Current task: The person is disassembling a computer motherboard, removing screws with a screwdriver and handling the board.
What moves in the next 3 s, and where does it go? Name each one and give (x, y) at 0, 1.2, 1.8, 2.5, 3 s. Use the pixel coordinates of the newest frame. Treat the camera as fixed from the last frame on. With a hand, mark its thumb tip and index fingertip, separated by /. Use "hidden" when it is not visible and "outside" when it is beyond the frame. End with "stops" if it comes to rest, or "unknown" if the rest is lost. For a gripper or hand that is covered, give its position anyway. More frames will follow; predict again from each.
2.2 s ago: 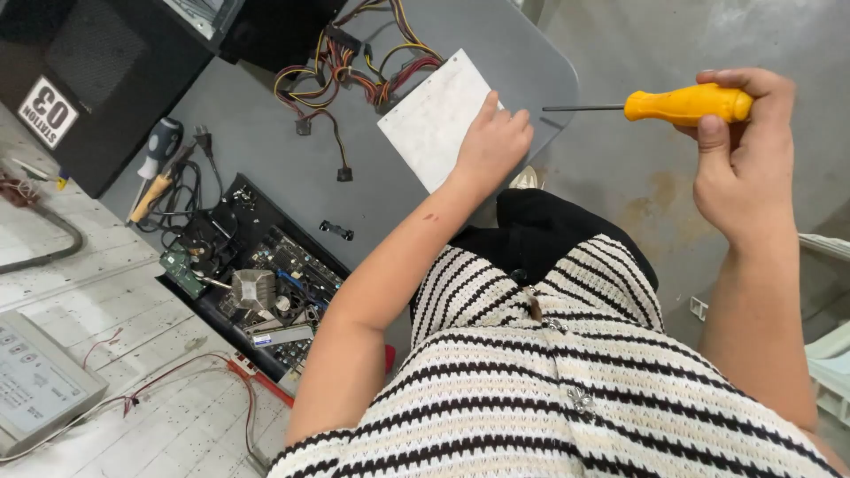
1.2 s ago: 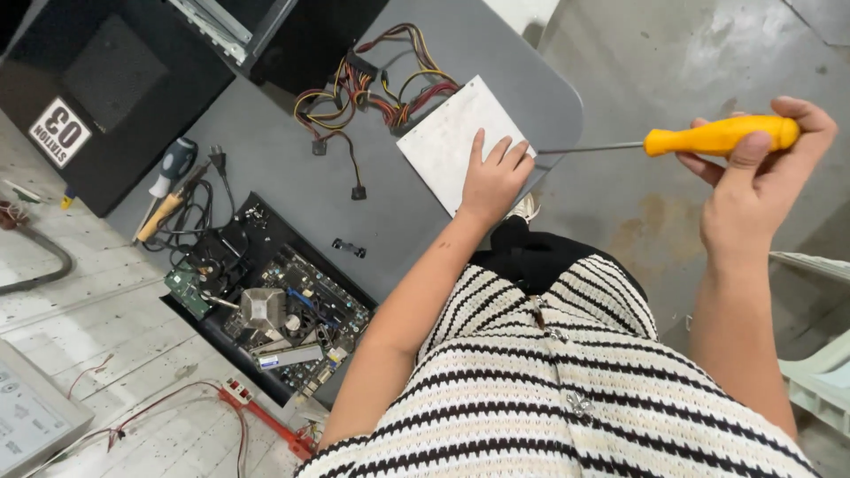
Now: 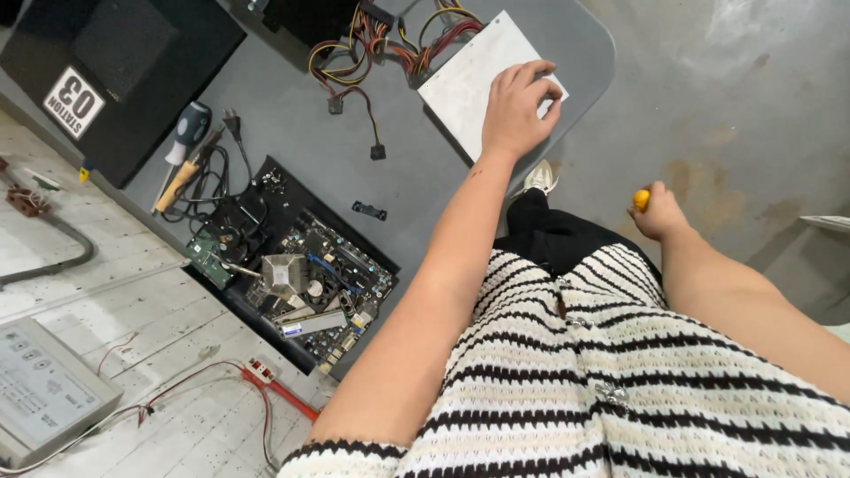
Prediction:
yellow-handled screwdriver: (641, 200) (685, 101) (667, 102) (655, 89) (632, 80)
left hand: (554, 103)/(554, 103) (547, 106)/(551, 103) (545, 108)/(548, 106) (544, 110)/(548, 106) (532, 115)/(549, 102)
right hand: (628, 208)/(647, 190) (709, 106)/(760, 78) (689, 103)/(737, 79) (654, 97)/(722, 51) (635, 68)/(707, 46)

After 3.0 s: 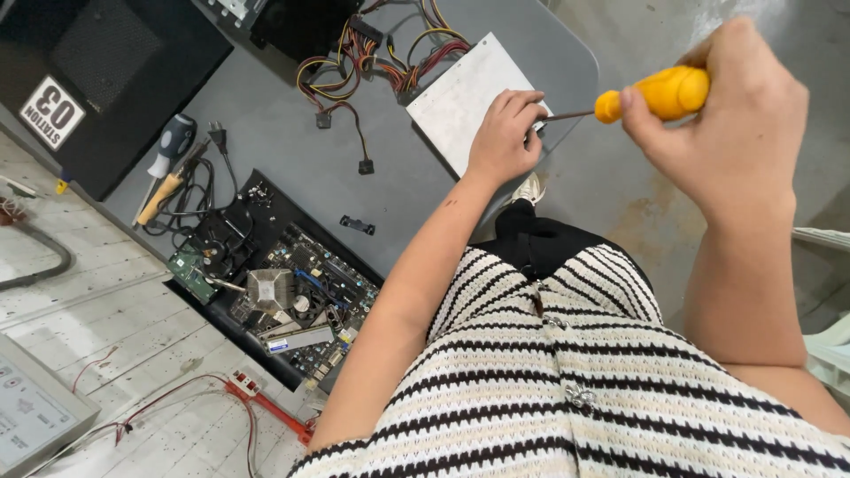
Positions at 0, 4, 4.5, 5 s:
yellow-handled screwdriver: (627, 104) (626, 64) (629, 71) (623, 62)
left hand: (526, 132)/(543, 119) (633, 95)/(638, 73) (630, 100)/(635, 48) (603, 90)/(614, 49)
right hand: (630, 92)/(700, 74) (607, 98)/(712, 58) (611, 109)/(676, 52) (618, 105)/(665, 43)

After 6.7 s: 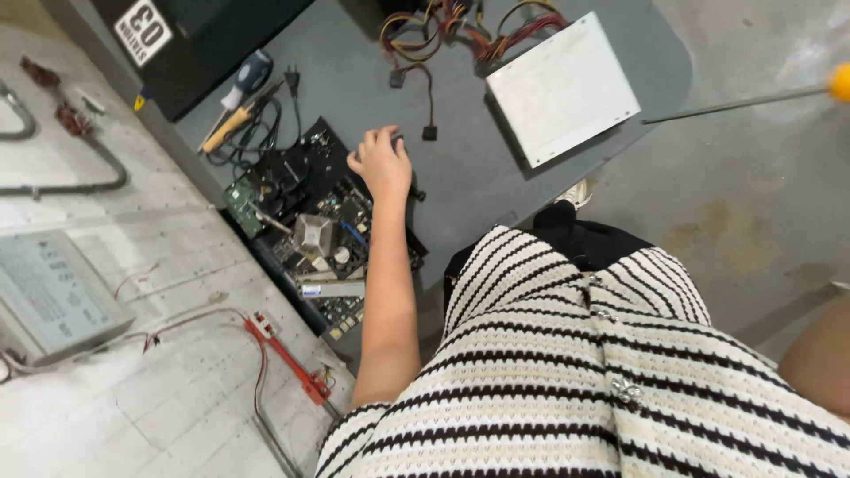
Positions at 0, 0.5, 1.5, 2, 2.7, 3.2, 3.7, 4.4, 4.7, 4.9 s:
yellow-handled screwdriver: hidden (763, 139) (723, 151) (675, 154) (664, 158) (667, 160) (658, 162) (657, 163) (651, 164) (651, 166)
left hand: (402, 143)/(399, 132) (440, 177)/(438, 178) (535, 158)/(538, 161) (534, 160)/(537, 164) (537, 162)/(534, 158) (537, 163)/(533, 157) (537, 163)/(534, 159) (536, 163)/(537, 161) stops

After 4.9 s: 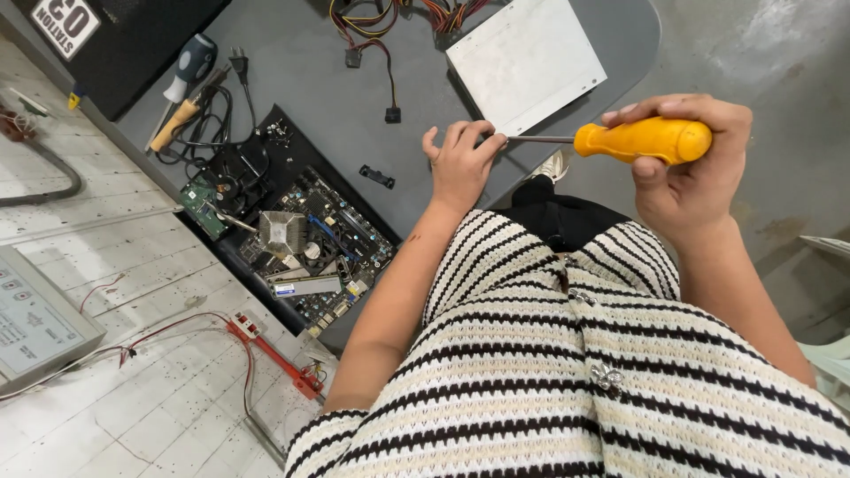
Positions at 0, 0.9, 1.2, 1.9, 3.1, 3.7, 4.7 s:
yellow-handled screwdriver: (610, 141) (621, 199) (591, 220) (580, 210) (561, 134) (543, 117) (537, 130)
left hand: (499, 138)/(500, 145) (504, 140)/(503, 143) (503, 141)/(500, 140) (502, 141)/(500, 140) (500, 143)/(508, 135) (541, 135)/(524, 91) (538, 174)/(543, 103)
right hand: (647, 168)/(671, 114) (662, 239)/(685, 218) (595, 271)/(619, 261) (573, 260)/(609, 239) (548, 146)/(582, 106) (553, 166)/(541, 108) (594, 149)/(559, 141)

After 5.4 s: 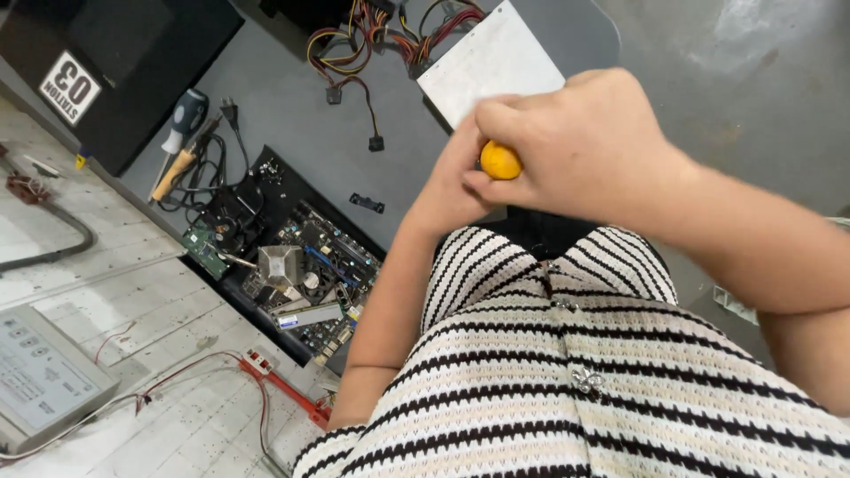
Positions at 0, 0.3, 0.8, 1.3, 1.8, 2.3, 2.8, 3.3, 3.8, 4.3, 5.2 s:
yellow-handled screwdriver: (499, 159) (498, 136) (520, 120) (505, 143) (525, 112) (515, 153) (512, 154) (520, 118) (508, 138) (512, 140) (491, 143)
left hand: (513, 168)/(518, 133) (502, 150)/(504, 135) (503, 155)/(495, 110) (504, 153)/(500, 118) (514, 147)/(506, 113) (506, 167)/(501, 132) (511, 166)/(512, 121) (511, 159)/(507, 125) (512, 166)/(511, 137) (513, 171)/(515, 147) (514, 170)/(503, 149)
right hand: (472, 182)/(524, 136) (555, 162)/(508, 155) (540, 169)/(501, 153) (508, 171)/(493, 136) (554, 155)/(509, 124) (497, 197)/(502, 125) (505, 201)/(500, 142) (548, 164)/(503, 133) (546, 168)/(505, 152) (568, 163)/(524, 168) (523, 179)/(494, 161)

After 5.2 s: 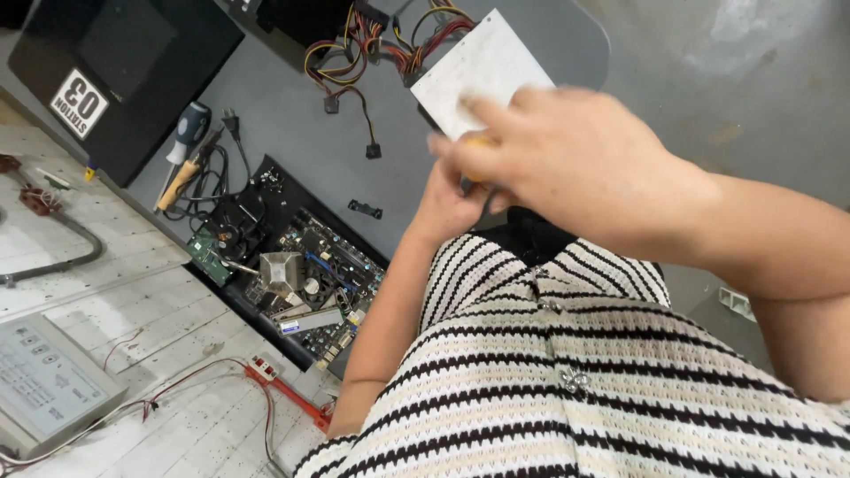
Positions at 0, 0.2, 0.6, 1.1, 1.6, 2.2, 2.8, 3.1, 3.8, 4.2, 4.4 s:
yellow-handled screwdriver: (474, 153) (482, 167) (477, 157) (478, 137) (490, 165) (225, 196) (299, 138) (311, 123) stops
left hand: (502, 178)/(492, 157) (494, 181)/(490, 164) (482, 174)/(491, 148) (501, 169)/(494, 159) (504, 173)/(500, 153) (216, 182)/(223, 177) (316, 145)/(302, 134) (278, 275)/(234, 252) (344, 345)/(286, 349) (326, 346)/(279, 332) (300, 357)/(261, 340)
right hand: (507, 186)/(478, 169) (467, 180)/(510, 157) (493, 161)/(503, 154) (480, 175)/(512, 125) (511, 202)/(489, 157) (504, 233)/(497, 203) (560, 245)/(561, 234) (518, 251)/(513, 232) (381, 293)/(355, 268) (288, 305)/(264, 260) (269, 304)/(266, 251)

